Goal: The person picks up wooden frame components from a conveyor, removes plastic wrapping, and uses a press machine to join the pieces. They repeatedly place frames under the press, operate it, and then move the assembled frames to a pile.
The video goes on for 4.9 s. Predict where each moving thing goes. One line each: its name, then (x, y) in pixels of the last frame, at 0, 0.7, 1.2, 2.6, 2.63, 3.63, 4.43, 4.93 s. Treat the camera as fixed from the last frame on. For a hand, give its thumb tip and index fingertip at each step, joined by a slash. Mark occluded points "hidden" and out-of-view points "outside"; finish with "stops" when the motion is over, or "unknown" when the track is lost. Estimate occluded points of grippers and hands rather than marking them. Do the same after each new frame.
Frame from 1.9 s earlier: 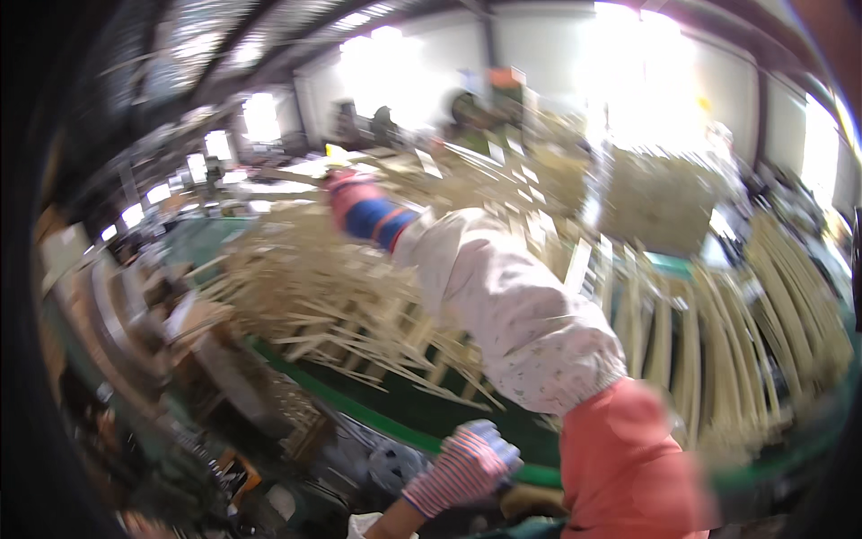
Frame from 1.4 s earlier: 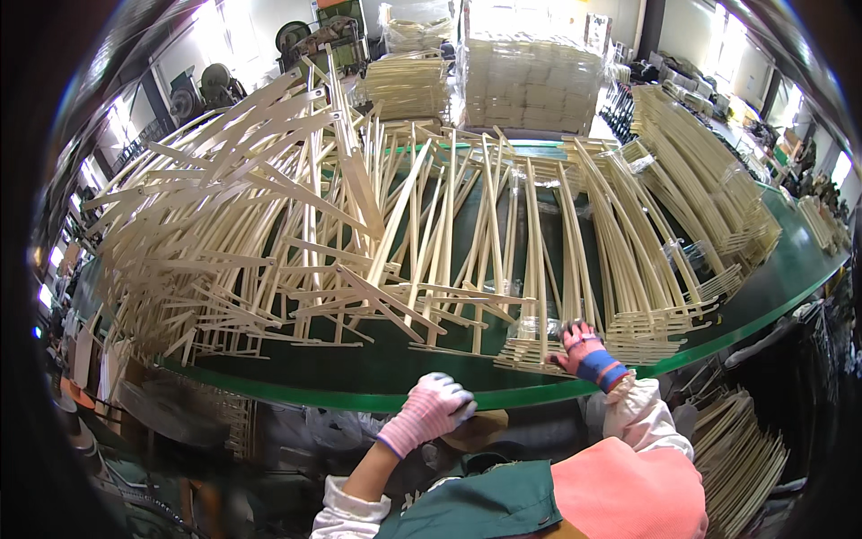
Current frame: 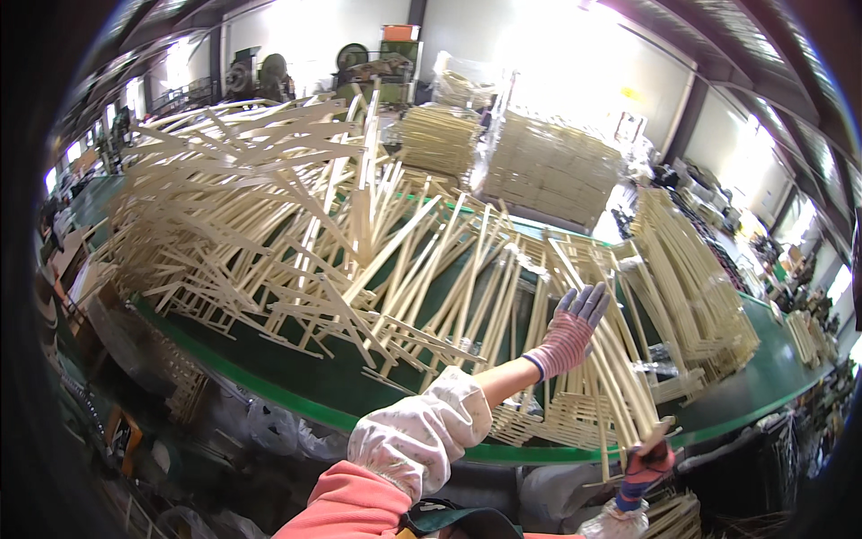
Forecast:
cream frame piece with flat end bars: (606, 371) (567, 350) (379, 364) outside outside outside (181, 512) (177, 507)
cream frame piece with flat end bars: (624, 364) (591, 332) (387, 337) (223, 532) (218, 531) (310, 523) (174, 481) (182, 488)
left hand: (592, 345)/(603, 292) (637, 384)/(632, 380) (617, 426)/(609, 419) (195, 521)/(212, 524) (194, 529)/(210, 532) unknown
right hand: (645, 447)/(652, 442) (666, 488)/(682, 481) (617, 416)/(639, 402) (230, 491)/(214, 489) (238, 478)/(224, 475) (356, 305)/(363, 300) (167, 479)/(166, 480) (174, 459)/(175, 458)

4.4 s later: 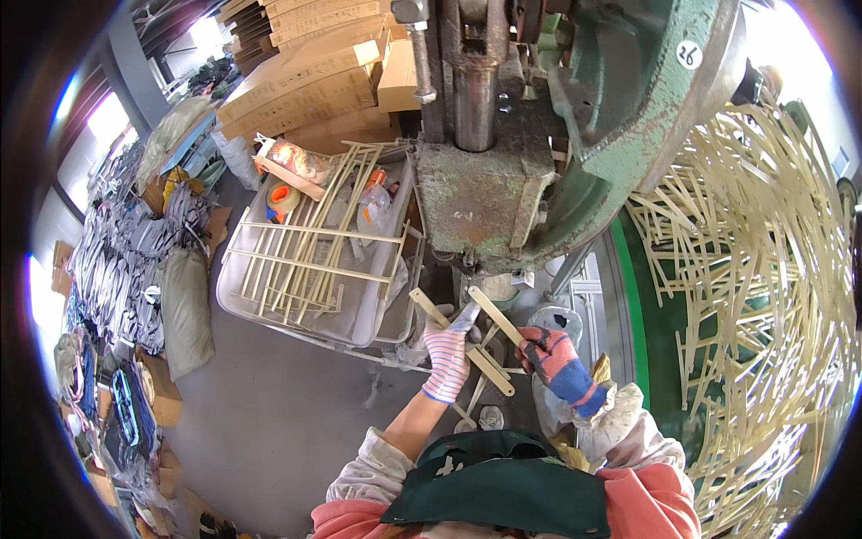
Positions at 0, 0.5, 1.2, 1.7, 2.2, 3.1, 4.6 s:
cream frame piece with flat end bars: (465, 345) (461, 329) (446, 353) (439, 350) (436, 343) (433, 321) (389, 404)
cream frame piece with flat end bars: (506, 330) (503, 340) (491, 343) (503, 338) (510, 335) (503, 322) (410, 429)
left hand: (473, 308)/(456, 307) (477, 297)/(458, 298) (452, 323)/(456, 316) (455, 327)/(461, 310) (462, 321)/(470, 312) (430, 330)/(433, 339) (196, 402)/(208, 405)
right hand: (521, 340)/(512, 333) (513, 298)/(512, 296) (499, 283)/(492, 281) (479, 285)/(469, 279) (487, 289)/(477, 276) (510, 330)/(508, 338) (567, 362)/(555, 351)

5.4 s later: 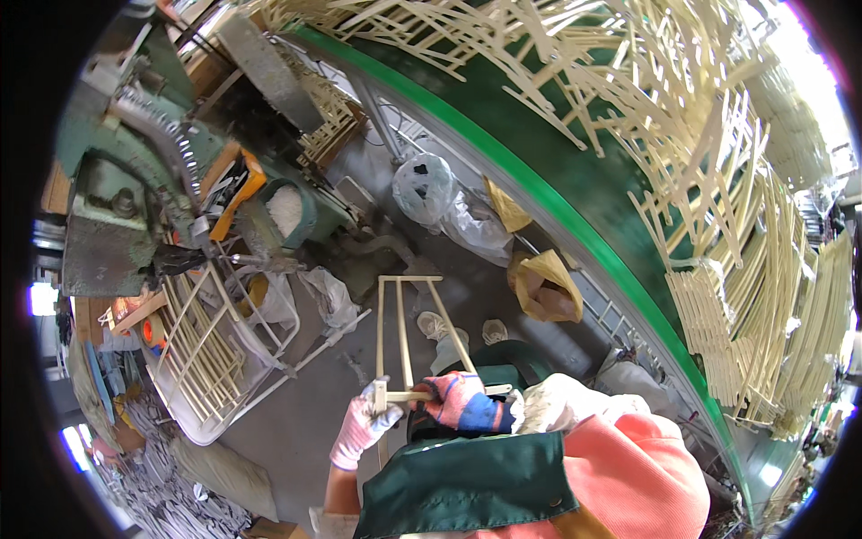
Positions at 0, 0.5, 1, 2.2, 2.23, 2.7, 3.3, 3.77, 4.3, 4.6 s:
cream frame piece with flat end bars: (385, 371) (289, 346) (269, 316) (282, 326) (281, 324) (281, 313) (278, 313) (278, 312) (265, 325) (256, 325)
cream frame piece with flat end bars: (431, 357) (309, 283) (292, 262) (306, 263) (304, 261) (302, 260) (338, 250) (349, 256) (307, 250) (326, 252)
left hand: (400, 412)/(392, 387) (269, 290)/(276, 305) (243, 247)/(250, 264) (259, 278)/(269, 275) (258, 278)/(268, 275) (259, 271)/(267, 271) (249, 275)/(243, 257) (245, 267)/(239, 249) (239, 268)/(241, 250) (237, 267)/(244, 256)
right hand: (414, 406)/(417, 391) (310, 283)/(312, 282) (285, 254)/(285, 255) (334, 200)/(339, 196) (338, 199)/(344, 196) (363, 196)/(368, 194) (275, 235)/(279, 236) (279, 241)/(286, 235) (250, 244)/(260, 252) (262, 237)/(269, 242)

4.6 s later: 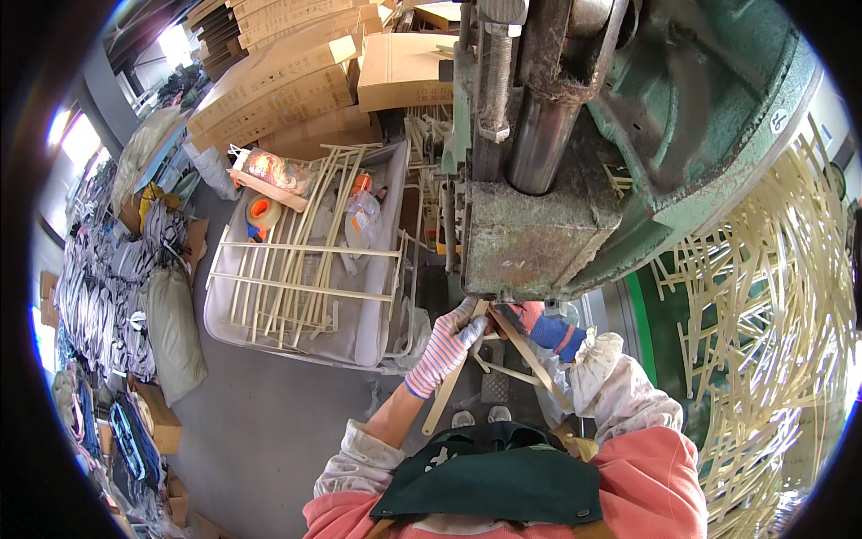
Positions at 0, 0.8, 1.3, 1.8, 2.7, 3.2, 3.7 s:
cream frame piece with flat end bars: (454, 368) (454, 364) (452, 354) (447, 358) (539, 485) (632, 520) (669, 521)
cream frame piece with flat end bars: (528, 356) (522, 355) (522, 338) (525, 334) (621, 479) (671, 500) (690, 510)
left hand: (484, 318)/(490, 312) (483, 336)/(473, 304) (445, 365)/(452, 373) (443, 368)/(451, 378) (501, 517)/(494, 493) (622, 511)/(646, 479) (691, 531)/(693, 527)
right hand: (492, 300)/(483, 302) (499, 335)/(498, 310) (536, 344)/(528, 348) (541, 342)/(534, 345) (640, 489)/(655, 474) (700, 505)/(689, 504) outside

